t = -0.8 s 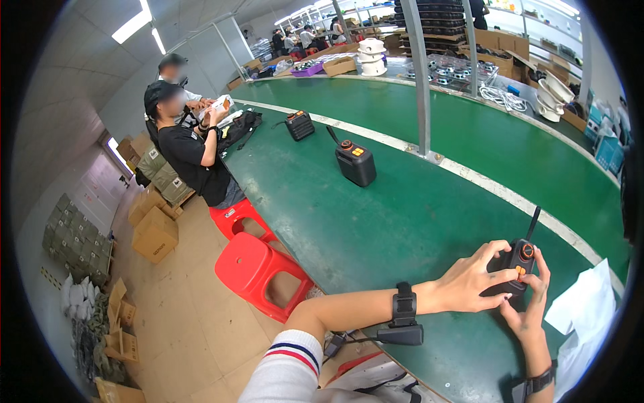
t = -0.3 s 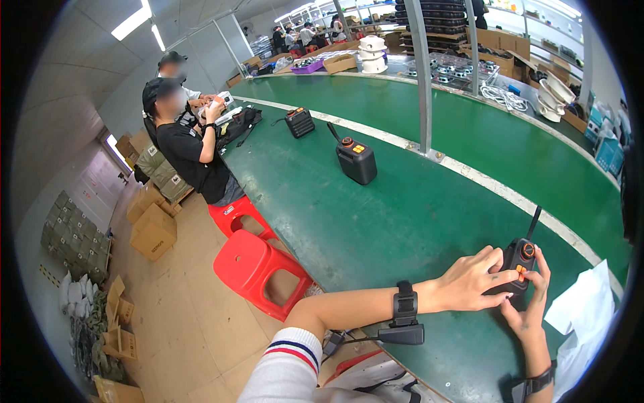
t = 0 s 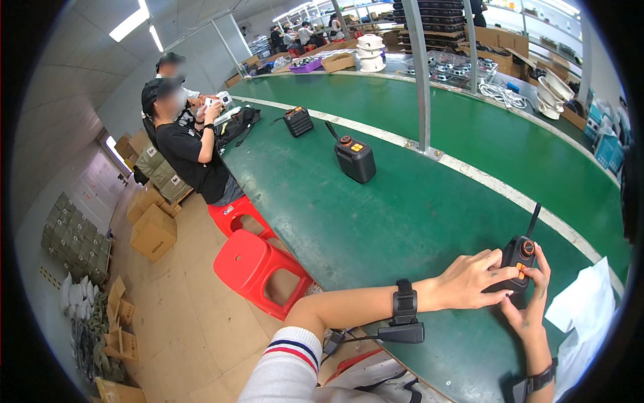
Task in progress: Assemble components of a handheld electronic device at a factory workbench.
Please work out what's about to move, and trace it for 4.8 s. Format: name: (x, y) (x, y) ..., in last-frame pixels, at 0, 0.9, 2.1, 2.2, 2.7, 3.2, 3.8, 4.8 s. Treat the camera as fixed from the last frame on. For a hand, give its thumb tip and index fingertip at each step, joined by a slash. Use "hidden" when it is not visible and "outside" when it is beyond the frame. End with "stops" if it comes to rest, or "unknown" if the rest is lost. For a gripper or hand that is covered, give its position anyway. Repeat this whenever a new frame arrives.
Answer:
black portable speaker with orange buttons and strap: (515, 267) (515, 265) (517, 267) (518, 268) (513, 269) (508, 271) (486, 261) (478, 254)
left hand: (501, 293)/(514, 272) (501, 296)/(516, 270) (502, 295)/(517, 272) (502, 296)/(518, 271) (500, 297)/(517, 267) (502, 296)/(515, 275) (489, 290)/(494, 272) (487, 285)/(484, 270)

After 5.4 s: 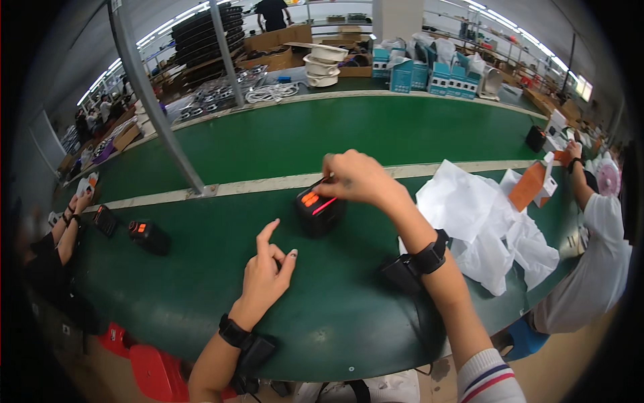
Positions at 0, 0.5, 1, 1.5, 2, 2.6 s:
black portable speaker with orange buttons and strap: (318, 210) (355, 153) (353, 148) (364, 138) stops
left hand: (292, 254)/(274, 222) (298, 262)/(286, 232) (300, 262)/(289, 232) (302, 264)/(295, 238) (306, 271)/(308, 263) (313, 289)/(317, 264)
right hand: (318, 190)/(331, 177) (356, 141)/(371, 144) (356, 149)/(366, 129) (345, 179)/(342, 159) (343, 185)/(344, 177) (337, 183)/(337, 180)

